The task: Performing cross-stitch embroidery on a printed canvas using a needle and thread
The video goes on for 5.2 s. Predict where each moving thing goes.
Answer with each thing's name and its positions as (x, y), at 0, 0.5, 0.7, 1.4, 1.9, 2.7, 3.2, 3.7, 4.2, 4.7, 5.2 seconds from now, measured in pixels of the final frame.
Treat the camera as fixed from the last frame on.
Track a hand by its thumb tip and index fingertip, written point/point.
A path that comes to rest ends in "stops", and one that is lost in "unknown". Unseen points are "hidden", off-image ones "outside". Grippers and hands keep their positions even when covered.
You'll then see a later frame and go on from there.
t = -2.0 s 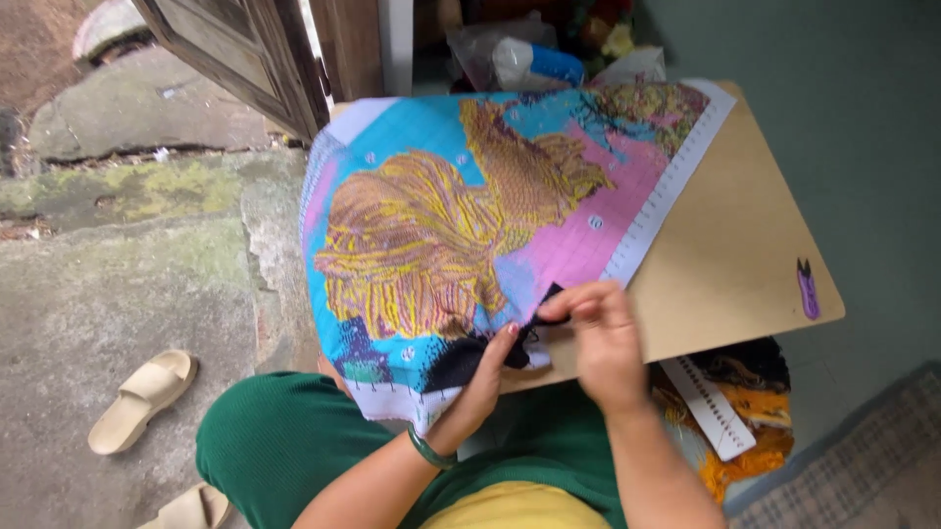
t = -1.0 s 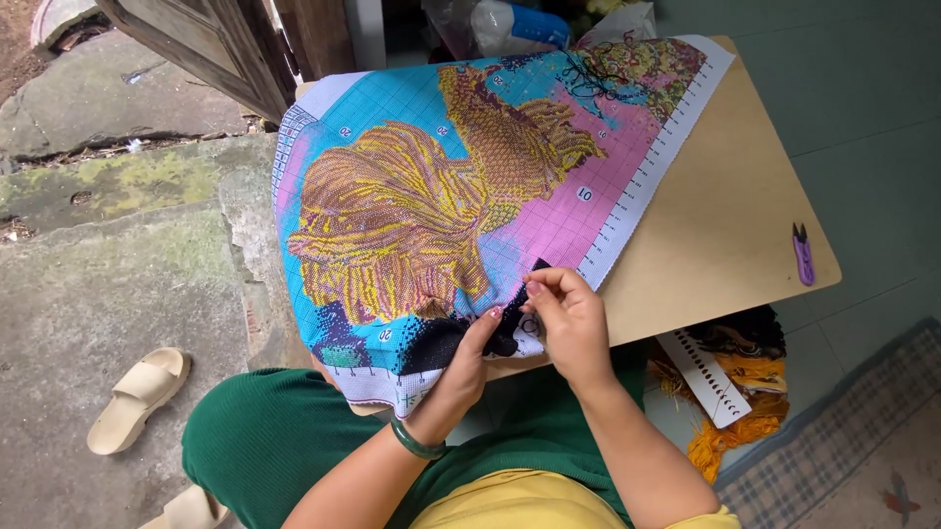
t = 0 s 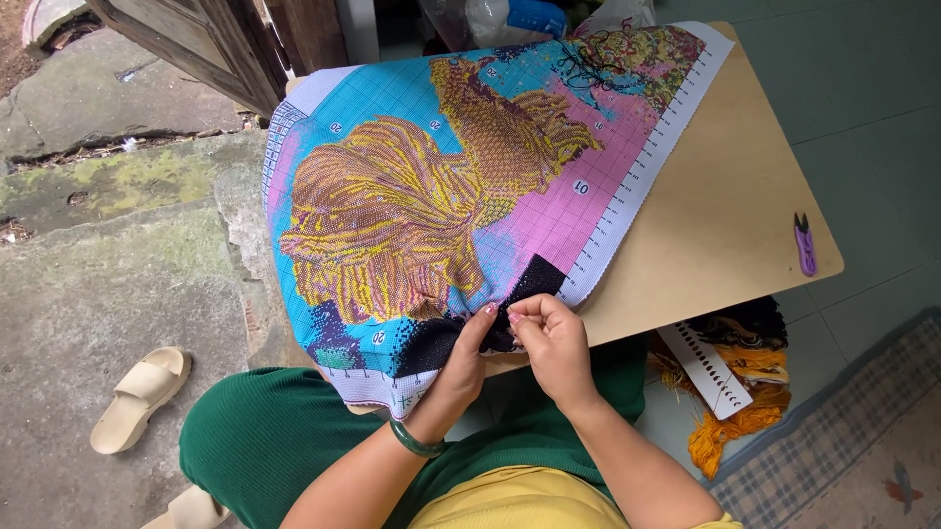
left hand: (488, 309)/(502, 317) (495, 308)/(507, 315) (498, 308)/(513, 317) (498, 306)/(510, 314) (495, 304)/(507, 314) (498, 294)/(521, 308) (500, 297)/(510, 314) stops

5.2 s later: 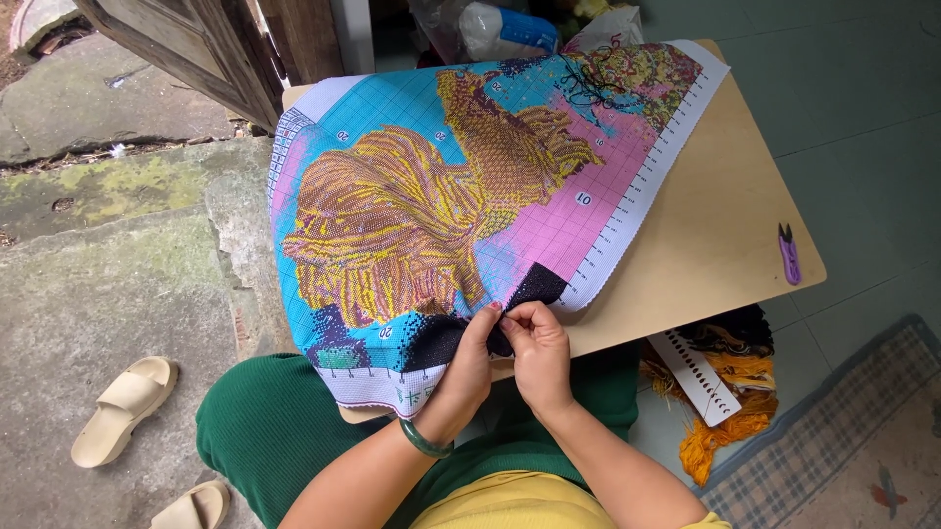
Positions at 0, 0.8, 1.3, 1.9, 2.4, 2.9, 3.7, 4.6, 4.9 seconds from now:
needle with black thread: (500, 317) (501, 313) (496, 312) (656, 295) (651, 302) (652, 304) (646, 301) stops
left hand: (497, 303)/(504, 319) (498, 304)/(511, 313) (490, 312)/(501, 297) (477, 316)/(485, 301) (478, 316)/(488, 304) (478, 318)/(488, 305) (482, 323)/(489, 306) (489, 316)/(492, 301) (489, 316)/(492, 300)
right hand: (502, 316)/(502, 321) (506, 308)/(522, 301) (505, 311)/(503, 299) (727, 249)/(723, 261) (717, 259)/(707, 267) (705, 259)/(697, 266) (691, 256)/(682, 262) (688, 256)/(678, 263) (684, 258)/(673, 263)

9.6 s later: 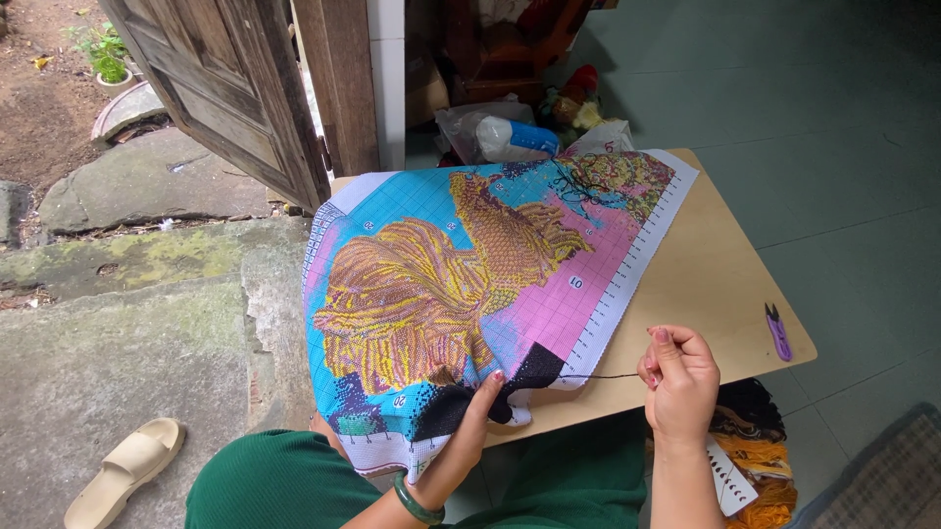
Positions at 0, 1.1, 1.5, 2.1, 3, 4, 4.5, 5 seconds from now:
needle with black thread: (632, 375) (631, 377) (631, 379) (524, 384) (530, 379) (514, 389) stops
left hand: (495, 385)/(499, 369) (495, 382)/(499, 368) (495, 384)/(500, 368) (516, 362)/(525, 372) (498, 373)/(510, 377) (511, 372)/(527, 384) stops
right hand: (660, 331)/(652, 336) (658, 335)/(650, 339) (658, 336)/(649, 341) (528, 382)/(525, 354) (550, 375)/(542, 374) (515, 392)/(512, 383) stops

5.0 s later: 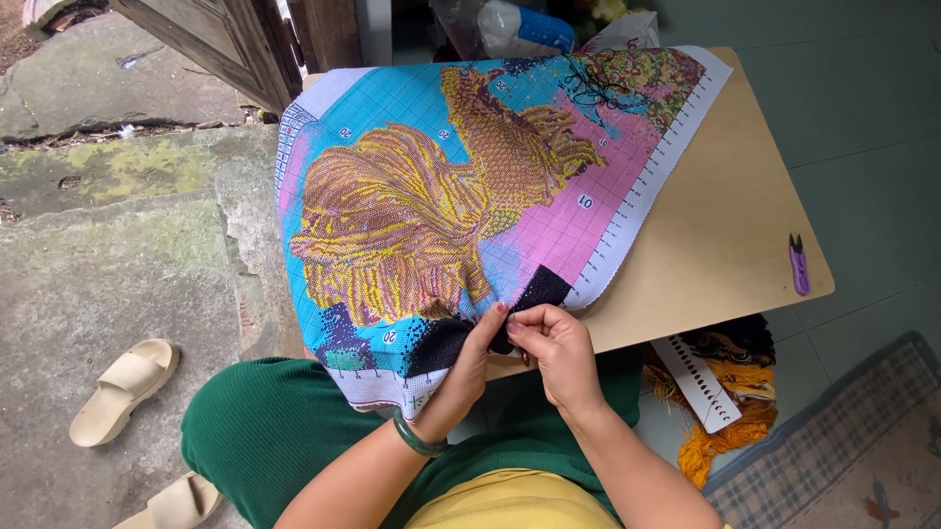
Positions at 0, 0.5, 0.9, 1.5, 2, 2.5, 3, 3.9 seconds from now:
needle with black thread: (507, 325) (505, 322) (506, 323) (509, 317) (510, 318) (619, 322) (627, 315) (535, 366)
left hand: (507, 303)/(523, 320) (508, 293)/(522, 310) (511, 292)/(521, 310) (507, 297)/(511, 306) (503, 311)/(509, 296) (499, 323)/(507, 302) (508, 300)/(513, 310) (503, 304)/(513, 303)
right hand: (507, 326)/(509, 318) (504, 321)/(506, 318) (506, 319)/(507, 318) (514, 314)/(536, 306) (522, 308)/(517, 304) (685, 293)/(695, 295) (691, 282)/(693, 269) (552, 363)/(545, 360)

